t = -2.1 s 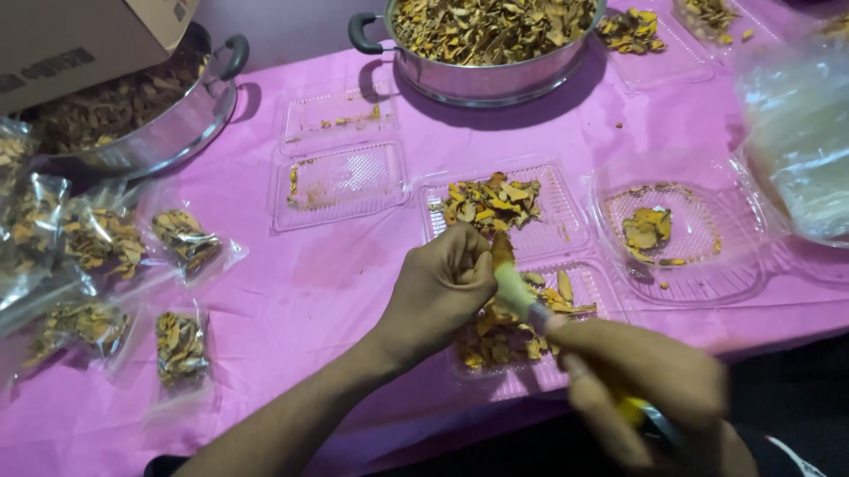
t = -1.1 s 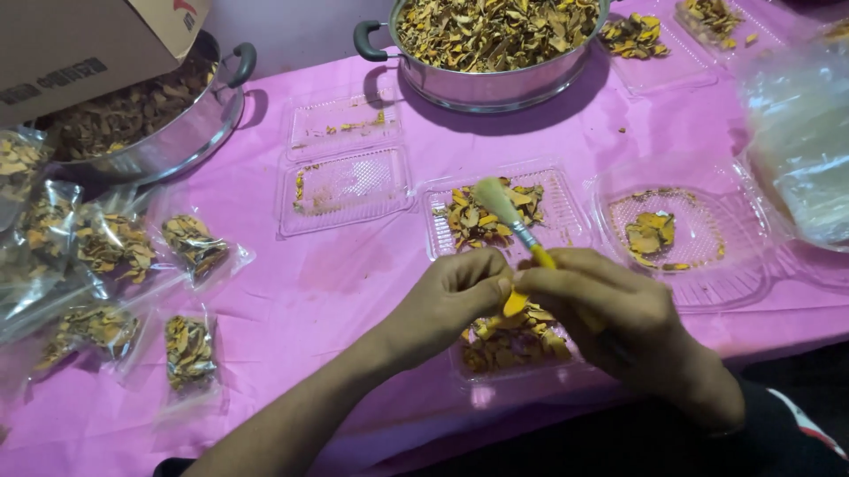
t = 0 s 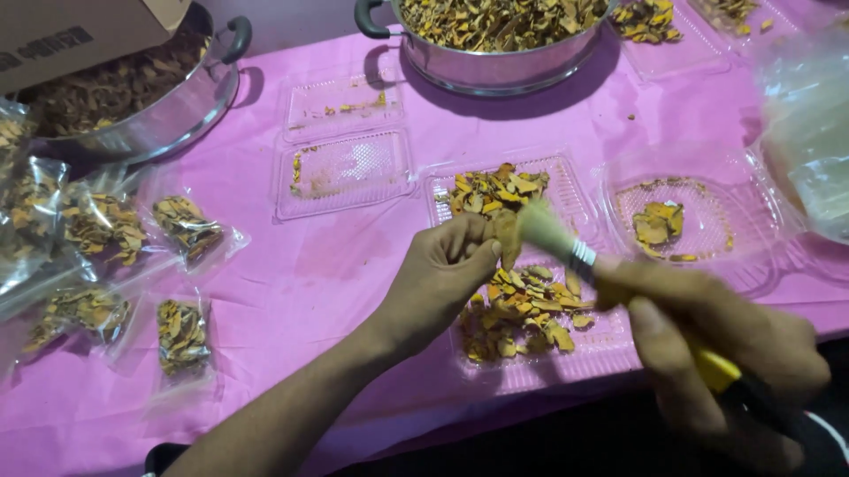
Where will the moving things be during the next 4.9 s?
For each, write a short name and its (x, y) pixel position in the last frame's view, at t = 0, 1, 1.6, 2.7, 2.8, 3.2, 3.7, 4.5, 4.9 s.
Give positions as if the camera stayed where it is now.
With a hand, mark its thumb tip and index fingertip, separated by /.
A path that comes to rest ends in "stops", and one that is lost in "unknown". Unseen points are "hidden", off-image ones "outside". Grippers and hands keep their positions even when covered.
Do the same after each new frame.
yellow-handled paintbrush: (637, 299) (624, 273) (614, 324) (664, 238) (627, 258) (560, 273) (596, 262) (676, 352) (651, 349)
broad dried yellow root slice: (507, 235) (508, 239) (506, 233) (661, 206) stops
dried tan root slice: hidden hidden hidden hidden hidden hidden (561, 307) (529, 267) (526, 269)
left hand: (500, 245)/(479, 265) (503, 246)/(481, 263) (500, 242)/(491, 261) (517, 299)/(505, 314) (521, 289)/(509, 295) (510, 317)/(491, 315) (540, 310)/(532, 308) (513, 282)/(498, 287) (508, 287)/(488, 289)
right hand: (642, 316)/(593, 275) (622, 283)/(594, 244) (604, 326)/(573, 304) (624, 286)/(618, 269) (603, 309)/(592, 275) (596, 332)/(554, 326) (581, 315)/(579, 306) (728, 430)/(661, 356) (657, 347)/(601, 383)

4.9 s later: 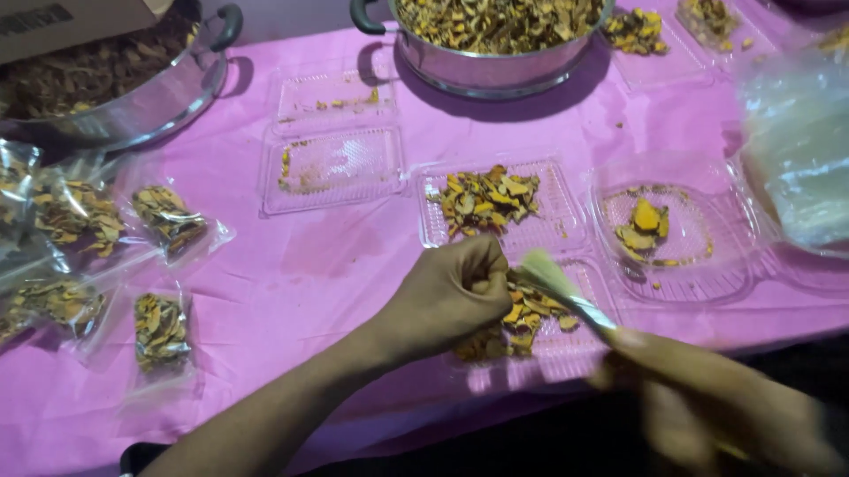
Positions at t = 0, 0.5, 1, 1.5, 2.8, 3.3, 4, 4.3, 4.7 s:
yellow-handled paintbrush: (637, 355) (613, 352) (596, 333) (614, 273) (633, 316) (666, 323) (611, 338) (580, 253) (669, 205)
dried tan root slice: (519, 274) (508, 266) (504, 264) (508, 258) (506, 252) (509, 258) (492, 252) (517, 258) (634, 225)
left hand: (501, 291)/(481, 293) (490, 280)/(471, 284) (494, 274)/(474, 276) (493, 270)/(473, 276) (496, 255)/(476, 272) (499, 261)/(472, 278) (495, 253)/(476, 269) (501, 259)/(468, 275) (499, 270)/(499, 257)
right hand: (643, 353)/(589, 387) (627, 366)/(594, 339) (607, 359)/(584, 327) (628, 314)/(591, 300) (642, 329)/(598, 298) (664, 325)/(622, 278) (620, 330)/(558, 302) (577, 291)/(552, 265) (647, 232)/(643, 232)

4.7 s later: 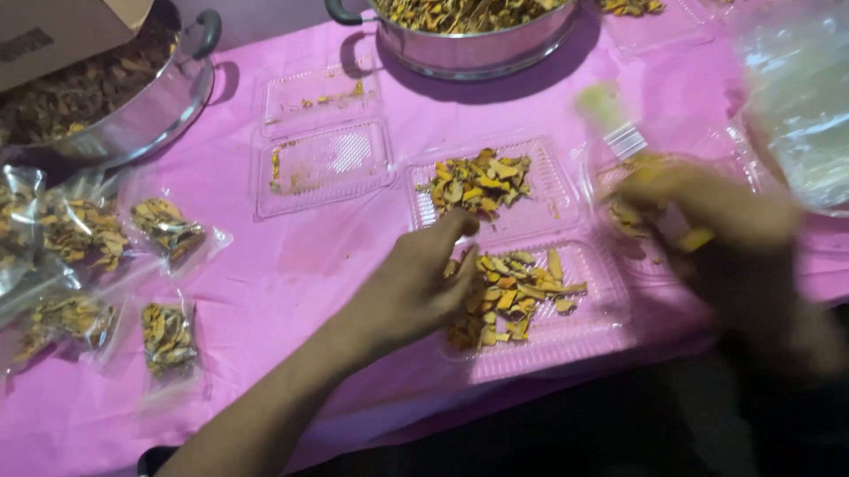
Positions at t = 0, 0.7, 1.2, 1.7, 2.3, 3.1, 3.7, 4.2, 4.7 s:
yellow-handled paintbrush: (647, 172) (545, 209) (563, 215) (594, 234) (582, 298) (532, 230) (609, 311) (602, 254) (667, 146)
dried tan root slice: (613, 196) (645, 175) (645, 175) (645, 175) (645, 175) (645, 175) (645, 175) (645, 175) hidden
narrow dried yellow root slice: hidden hidden (503, 259) (512, 255) (470, 233) (491, 259) (474, 239) (478, 234) (625, 176)
left hand: (479, 252)/(479, 239) (456, 297)/(475, 265) (494, 273)/(490, 266) (494, 256)/(480, 275) (480, 233)/(443, 259) (479, 258)/(460, 272) (471, 243)/(435, 263) (459, 239)/(432, 262) (442, 287)/(476, 263)
right hand: (626, 202)/(622, 202) (508, 278)/(507, 267) (525, 277)/(511, 265) (545, 281)/(535, 264) (618, 365)/(563, 276) (531, 280)/(506, 251) (630, 352)/(573, 313) (603, 265)/(578, 241) (629, 178)/(630, 164)

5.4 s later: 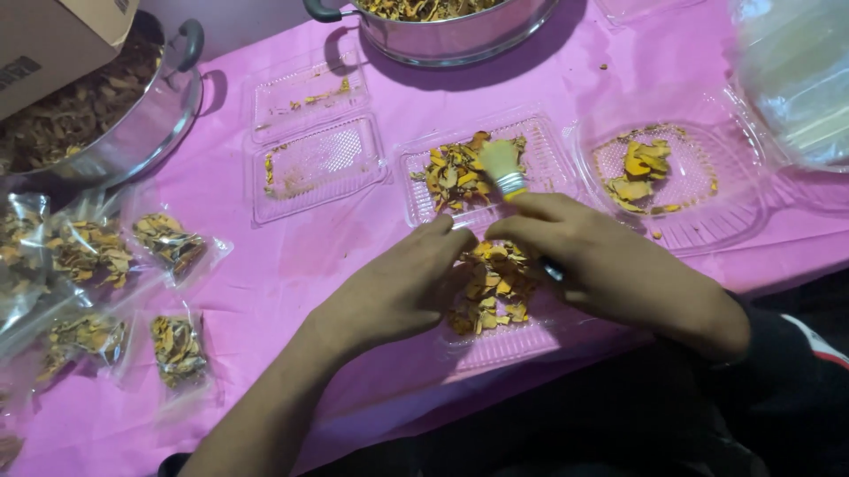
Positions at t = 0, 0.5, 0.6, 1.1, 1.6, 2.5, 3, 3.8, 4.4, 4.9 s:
yellow-handled paintbrush: (519, 200) (489, 204) (487, 205) (528, 216) (621, 263) (583, 317) (542, 233) (565, 238) (584, 285) (758, 161)
left hand: (476, 271)/(462, 276) (434, 300)/(455, 283) (441, 303)/(460, 287) (478, 239)/(477, 261) (478, 239)/(444, 261) (474, 237)/(459, 260) (491, 261)/(494, 274) (494, 261)/(471, 287) (465, 222)/(456, 242) (472, 220)/(447, 245)
right hand: (556, 276)/(485, 240) (506, 269)/(476, 262) (501, 273)/(470, 258) (515, 256)/(498, 239) (648, 278)/(620, 234) (590, 310)/(557, 298) (510, 258)/(495, 248) (550, 276)/(531, 254) (581, 294)/(554, 268) (688, 172)/(649, 103)

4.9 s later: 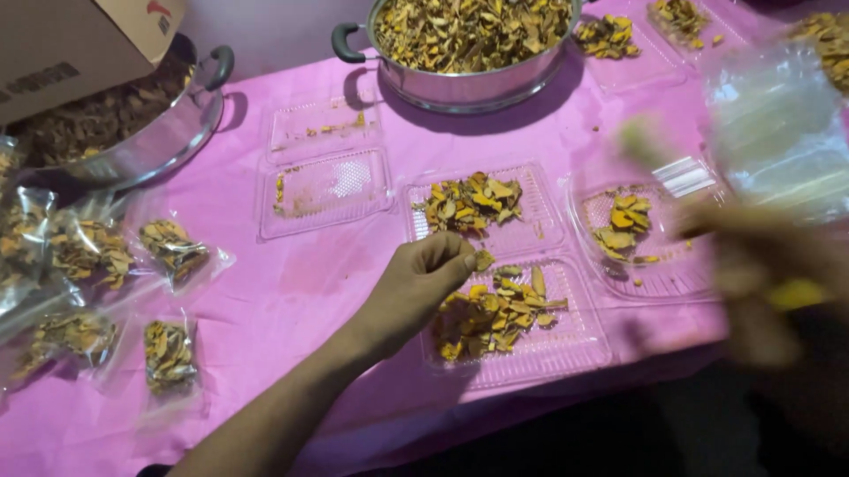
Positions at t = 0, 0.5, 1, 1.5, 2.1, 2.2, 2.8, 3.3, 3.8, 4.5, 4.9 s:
yellow-handled paintbrush: (727, 225) (518, 254) (568, 261) (575, 310) (605, 219) (679, 177) (515, 267) (511, 261) (524, 284) (607, 289) (572, 319)
small dried yellow-brown root slice: (482, 260) (481, 276) (463, 253) (465, 249) (550, 235) (623, 192) (631, 209) (631, 209) hidden hidden hidden
dried orange-brown root slice: hidden hidden hidden hidden hidden hidden hidden hidden (483, 303) (481, 269) (477, 259)
left hand: (475, 256)/(451, 277) (476, 266)/(475, 289) (457, 260)/(440, 276) (465, 261)/(453, 275) (487, 277)/(481, 277) (468, 280)/(470, 268) (460, 321)/(446, 324) (470, 318)/(449, 322) (474, 285)/(473, 301) (473, 267)/(442, 283) (470, 262)/(450, 283)
right hand: (667, 230)/(634, 167) (506, 285)/(490, 265) (548, 256)/(536, 227) (587, 334)/(543, 296) (572, 240)/(555, 235) (644, 200)/(642, 192) (533, 321)/(503, 316) (543, 316)/(494, 300) (529, 324)/(498, 302) (595, 290)/(589, 253) (587, 357)/(534, 296)

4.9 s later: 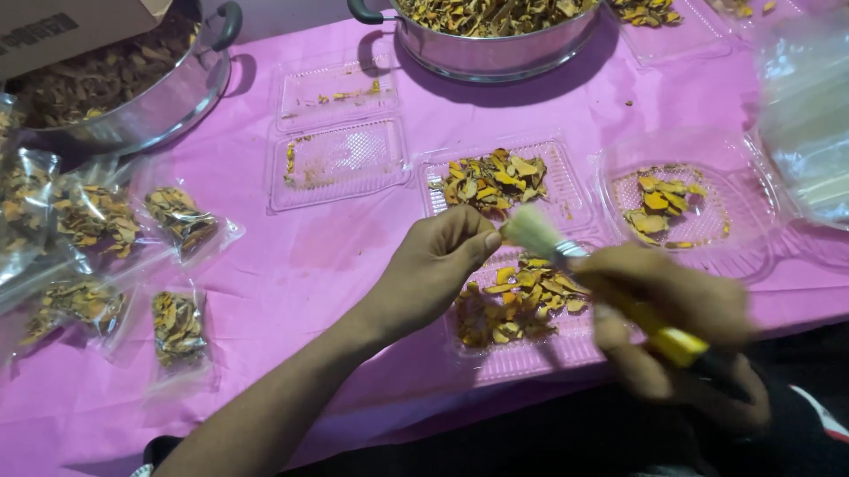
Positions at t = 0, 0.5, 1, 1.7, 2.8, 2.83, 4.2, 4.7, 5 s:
yellow-handled paintbrush: (621, 299) (628, 298) (615, 323) (588, 236) (649, 301) (627, 316) (748, 146) (559, 229) (559, 234)
dried orange-brown root slice: (505, 232) (506, 235) (506, 238) (527, 249) (515, 240) (510, 240) (679, 162) hidden hidden
left hand: (497, 234)/(475, 256) (496, 236)/(479, 255) (494, 238)/(478, 257) (512, 260)/(516, 258) (503, 247)/(501, 262) (502, 247)/(501, 260) (502, 262)/(501, 261) (495, 291)/(483, 296) (483, 302)/(483, 299)
right hand: (640, 342)/(575, 272) (622, 300)/(586, 266) (601, 334)/(578, 292) (546, 253)/(540, 247) (677, 331)/(638, 270) (653, 337)/(619, 280) (687, 166)/(691, 161) (554, 298)/(521, 275) (541, 297)/(526, 278)

